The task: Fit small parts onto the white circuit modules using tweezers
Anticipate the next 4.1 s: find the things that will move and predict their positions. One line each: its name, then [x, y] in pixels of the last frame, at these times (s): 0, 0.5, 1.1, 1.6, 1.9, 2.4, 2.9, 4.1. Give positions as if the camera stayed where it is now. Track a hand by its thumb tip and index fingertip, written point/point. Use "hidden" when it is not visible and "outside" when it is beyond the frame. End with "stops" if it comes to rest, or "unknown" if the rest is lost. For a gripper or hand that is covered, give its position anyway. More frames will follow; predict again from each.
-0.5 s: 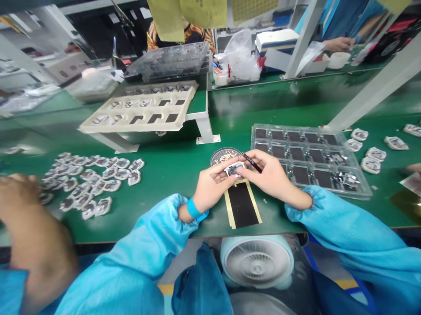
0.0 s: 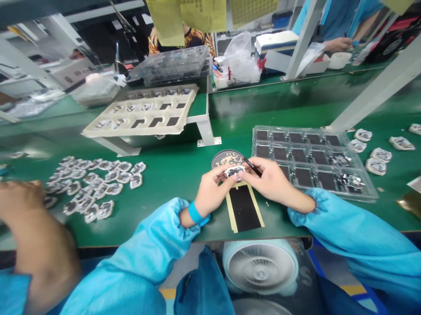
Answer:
black tweezers: [253, 167] [252, 162] [249, 175] [248, 173] [249, 172] [249, 173] [250, 174] [253, 169]
left hand: [240, 176]/[239, 165] [238, 173]/[236, 166] [235, 176]/[238, 170] [235, 177]/[239, 169] [235, 177]/[239, 170] [234, 177]/[238, 169] [234, 178]/[239, 170] [199, 152]/[194, 142]
right hand: [240, 173]/[244, 175] [237, 171]/[240, 172] [243, 176]/[236, 172] [242, 174]/[237, 171] [242, 174]/[238, 170] [244, 173]/[238, 171] [242, 176]/[237, 172] [247, 169]/[245, 169]

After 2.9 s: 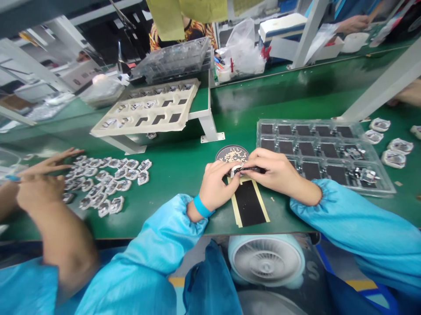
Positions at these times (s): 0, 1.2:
left hand: [237, 174]/[242, 166] [203, 149]/[197, 140]
right hand: [245, 173]/[240, 169] [251, 166]/[248, 165]

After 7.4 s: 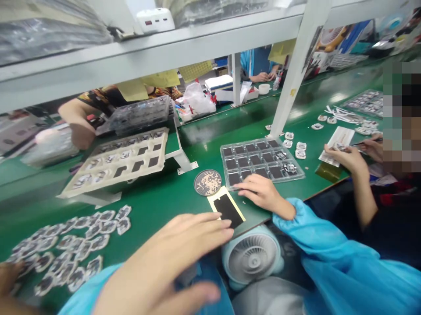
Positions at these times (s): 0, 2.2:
light blue portable fan: [253, 256] [269, 296]
left hand: [208, 284]/[225, 232] [231, 272]/[239, 267]
right hand: [241, 194]/[234, 187] [297, 273]/[282, 251]

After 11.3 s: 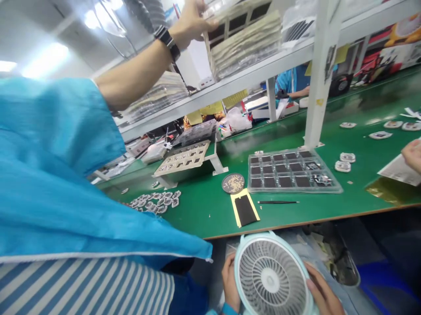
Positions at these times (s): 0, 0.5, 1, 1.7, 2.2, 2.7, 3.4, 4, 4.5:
black tweezers: [278, 202] [278, 202] [278, 202] [274, 202] [279, 209] [276, 201] [271, 189] [272, 193] [278, 197]
white circuit module: hidden hidden hidden hidden [249, 154] [238, 172] [248, 203] stops

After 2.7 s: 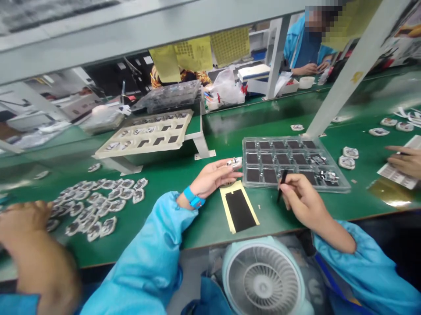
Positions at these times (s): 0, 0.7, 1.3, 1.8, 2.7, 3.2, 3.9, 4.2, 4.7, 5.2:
black tweezers: [273, 198] [273, 187] [272, 191] [281, 196] [283, 194] [249, 159] [245, 175] [246, 174] [250, 183] [250, 183]
white circuit module: [235, 163] [244, 203] [245, 203] [246, 203] [246, 205] [226, 191] [225, 198] stops
left hand: [234, 166]/[236, 160] [244, 201]/[249, 196] [242, 202]/[249, 196] [243, 202]/[250, 196] [246, 202]/[252, 198] [227, 187]/[233, 184] [226, 195]/[232, 193] stops

